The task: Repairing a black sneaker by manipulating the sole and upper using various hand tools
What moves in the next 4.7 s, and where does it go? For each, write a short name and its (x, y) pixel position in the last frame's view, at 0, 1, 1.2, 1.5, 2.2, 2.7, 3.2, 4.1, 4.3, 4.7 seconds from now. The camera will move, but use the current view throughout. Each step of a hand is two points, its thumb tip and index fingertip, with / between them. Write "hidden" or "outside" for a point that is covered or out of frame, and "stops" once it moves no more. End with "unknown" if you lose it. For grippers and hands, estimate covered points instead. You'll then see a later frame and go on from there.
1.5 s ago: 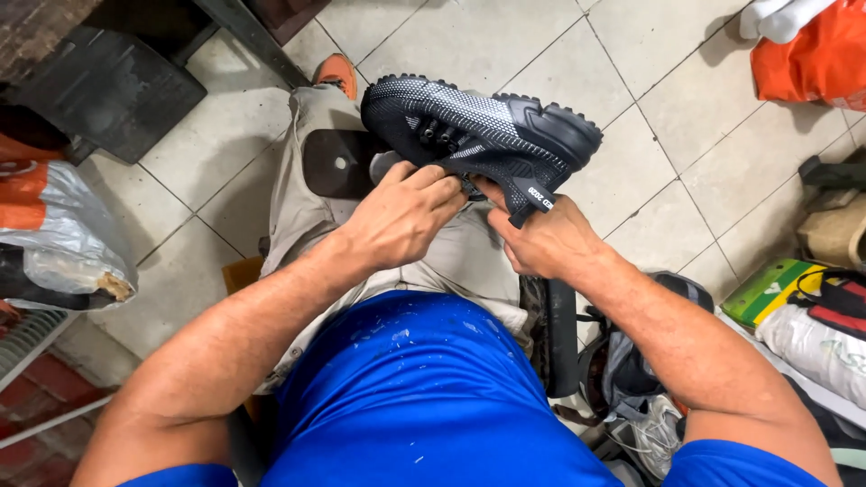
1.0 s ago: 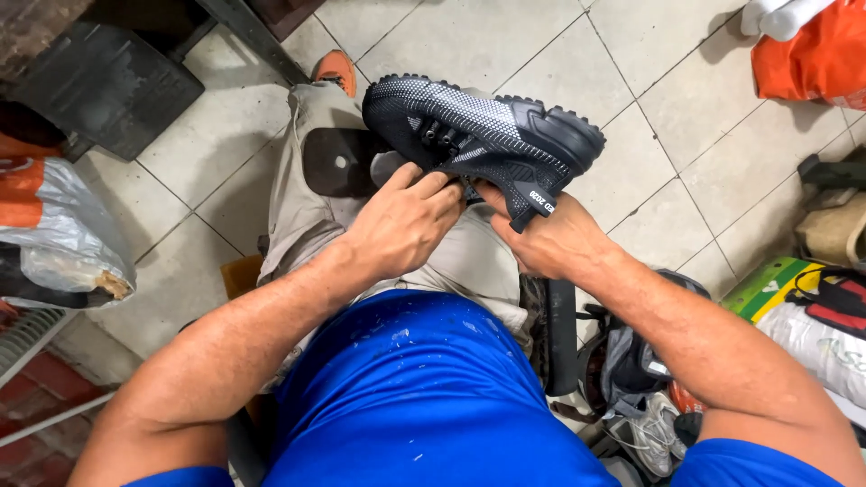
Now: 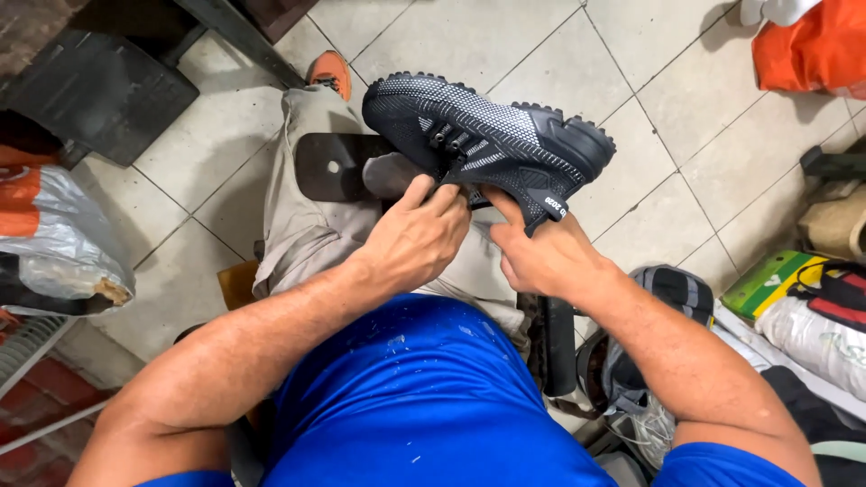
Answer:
black knit sneaker: (487, 141) (481, 145) (491, 135) (495, 136) (489, 140) (491, 135) (488, 136) (493, 138) (474, 131) (471, 178)
left hand: (459, 224)/(462, 214) (461, 200)/(470, 197) (473, 187)/(473, 192) (467, 182)/(456, 183) (458, 189)/(462, 180) (457, 186)/(458, 182) (458, 187)/(458, 182) (461, 188)/(466, 175) (457, 186)/(466, 170) (444, 179)/(448, 168)
right hand: (500, 250)/(507, 238) (501, 247)/(489, 233) (502, 247)/(491, 234) (505, 252)/(499, 231) (492, 254)/(496, 246) (499, 249)/(503, 248) (483, 244)/(489, 242) outside outside outside

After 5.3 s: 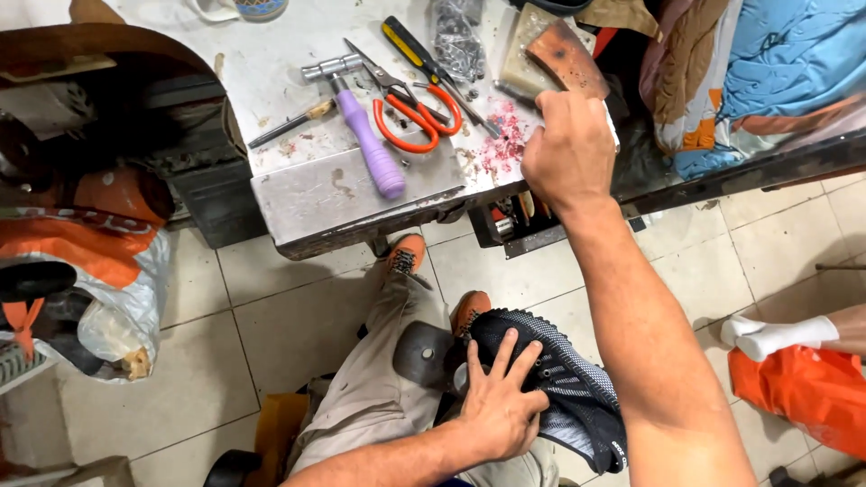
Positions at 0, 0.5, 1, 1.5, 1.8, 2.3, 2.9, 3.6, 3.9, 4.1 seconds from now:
black knit sneaker: (563, 383) (558, 386) (565, 381) (560, 376) (558, 373) (558, 371) (563, 376) (482, 348) (476, 348) (549, 371)
purple-handled hammer: (363, 130) (363, 130) (363, 130) (363, 130) (363, 130) (363, 130) (363, 130) (348, 110) (413, 154) (660, 393)
gray metal punch rod: (520, 96) (553, 267) (588, 441) (580, 428) (575, 426) (551, 417) hidden hidden hidden (551, 415)
left hand: (536, 419)/(536, 413) (528, 420)/(532, 408) (528, 417)/(535, 413) (528, 416)/(536, 407) (527, 417)/(536, 406) (529, 415)/(538, 402) (535, 421)/(532, 409) (549, 418)/(557, 390) (544, 418)/(551, 369) (543, 422)/(535, 405)
right hand: (548, 127)/(544, 110) (609, 262)/(610, 247) (588, 448)/(589, 439) (579, 432)/(584, 421) (576, 432)/(580, 420) (557, 423)/(558, 409) (558, 432)/(553, 415) (348, 180)/(364, 134) (427, 180)/(421, 176) (647, 436)/(646, 396)

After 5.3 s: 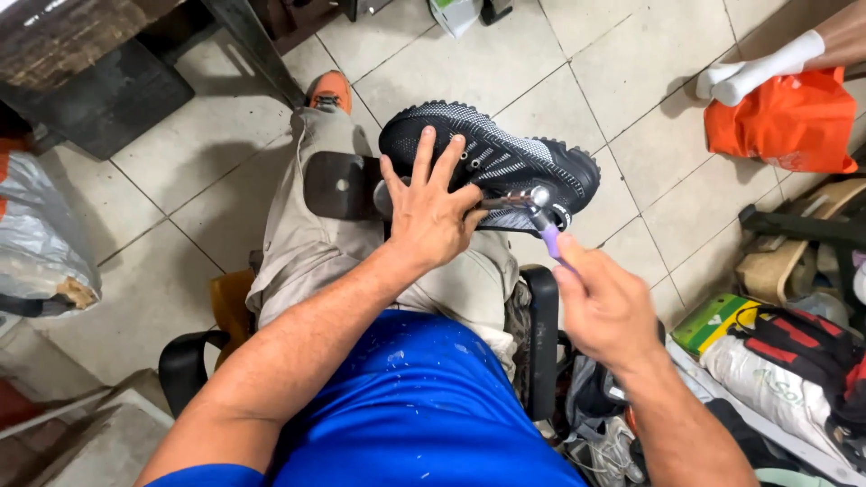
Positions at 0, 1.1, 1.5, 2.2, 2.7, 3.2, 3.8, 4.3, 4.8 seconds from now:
black knit sneaker: (494, 160) (476, 184) (491, 174) (497, 170) (480, 165) (570, 162) (494, 167) stops
purple-handled hammer: (549, 235) outside outside outside outside (353, 128) (521, 257) (515, 238) (519, 242)
gray metal punch rod: (495, 203) (498, 205) (494, 148) outside outside hidden hidden hidden hidden
left hand: (481, 211)/(470, 202) (486, 216)/(482, 205) (475, 201)/(475, 184) (483, 215)/(470, 210) (482, 210)/(474, 198) (474, 225)/(463, 203) (480, 220)/(474, 198) stops
right hand: (561, 268)/(558, 242) (366, 22)/outside (96, 19)/outside (523, 1)/outside outside (274, 55)/(261, 84) (536, 285)/(536, 259) (532, 271)/(526, 244) (530, 275)/(529, 249)

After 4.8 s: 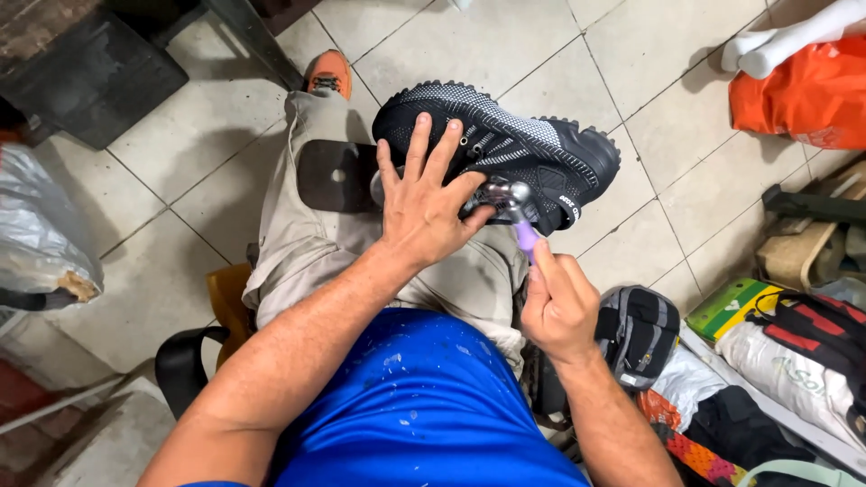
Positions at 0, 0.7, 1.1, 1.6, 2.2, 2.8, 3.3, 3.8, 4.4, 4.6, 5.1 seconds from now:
black knit sneaker: (501, 149) (500, 152) (503, 150) (543, 79) (556, 143) (512, 159) (519, 169) (489, 171) (320, 226) (286, 245) (269, 234)
purple-handled hammer: (526, 235) (519, 238) (485, 306) (491, 314) stops
left hand: (489, 210)/(480, 182) (486, 212)/(480, 183) (467, 214)/(475, 200) (529, 72)/(524, 67) (488, 145)/(476, 156) (474, 198)/(484, 157) (426, 147)/(402, 103) (462, 184)/(439, 82) (278, 252)/(231, 184) (243, 285)/(206, 247) (227, 276)/(196, 239)
right hand: (539, 270)/(538, 242) (531, 268)/(527, 241) (503, 334)/(498, 323) (508, 330)/(511, 306) (669, 237)/(525, 179) (598, 203)/(563, 172) (664, 176)/(558, 155) (544, 167)/(579, 120) (388, 17)/outside outside outside

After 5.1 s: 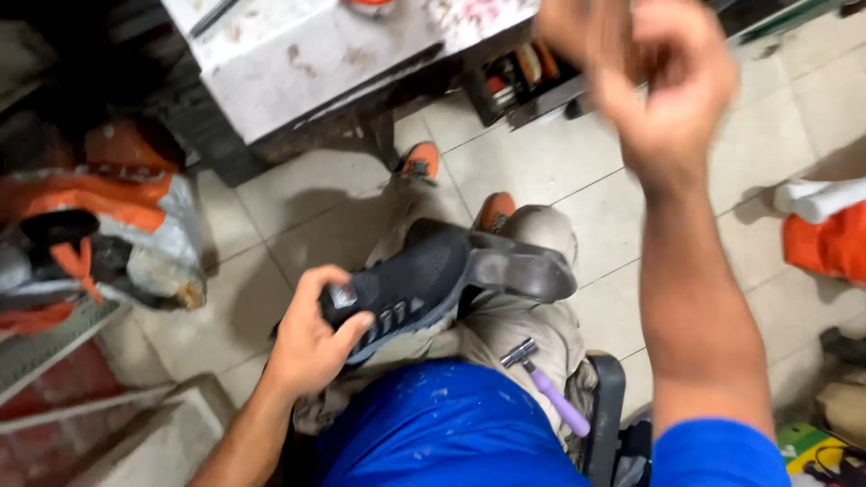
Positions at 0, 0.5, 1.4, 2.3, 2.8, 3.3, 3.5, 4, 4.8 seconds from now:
black knit sneaker: (399, 291) (541, 312) (586, 297) (620, 356) (608, 333) (614, 338) (594, 328) (568, 310) (550, 309)
curved brown backing piece: (589, 34) (476, 352) (474, 349) hidden hidden hidden hidden hidden hidden
left hand: (362, 318)/(346, 285) (456, 324)/(452, 318) (470, 331)/(475, 292) (531, 355)/(535, 314) (584, 318)/(599, 265) (595, 315)/(612, 273) (570, 303)/(584, 266) (530, 280)/(540, 266) (550, 312)/(561, 283)
right hand: (599, 55)/(634, 45) (551, 338)/(629, 248) (627, 310)/(611, 270) (630, 375)/(613, 342) (652, 332)/(628, 317) (657, 329)/(625, 323) (629, 321)/(602, 323) (577, 316)/(565, 317) (560, 311)/(566, 301)

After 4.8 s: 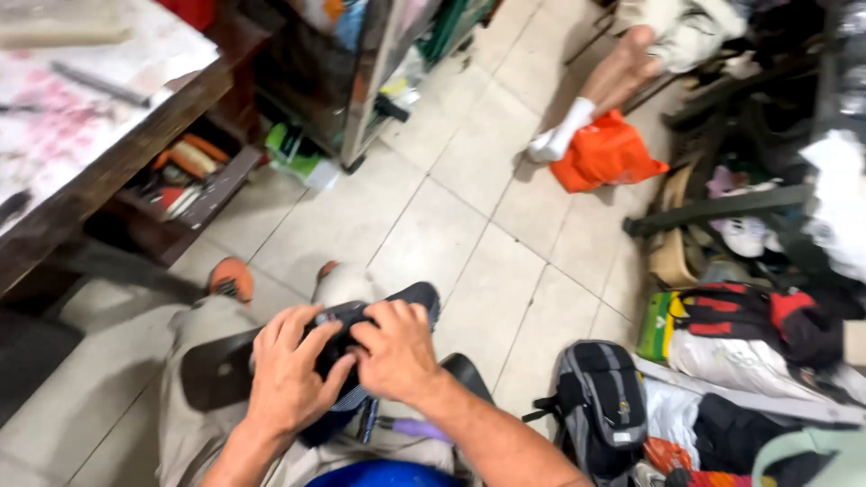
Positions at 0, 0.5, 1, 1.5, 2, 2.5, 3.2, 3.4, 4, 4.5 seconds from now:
black knit sneaker: (345, 354) (351, 354) (361, 353) (362, 347) (353, 329) (336, 338) (347, 349) (347, 340) (330, 357) (348, 323)
left hand: (348, 357)/(338, 325) (330, 340)/(336, 338) (346, 341)/(345, 335) (349, 353)/(348, 335) (346, 346)/(342, 329) (344, 346)/(351, 326) (345, 352)/(350, 331) (345, 350)/(342, 332) (337, 353)/(338, 335) (348, 347)/(349, 330)
right hand: (357, 349)/(357, 337) (352, 334)/(352, 334) (360, 332)/(356, 328) (305, 296)/(291, 259) (7, 214)/outside outside outside (53, 164)/(53, 169) outside outside

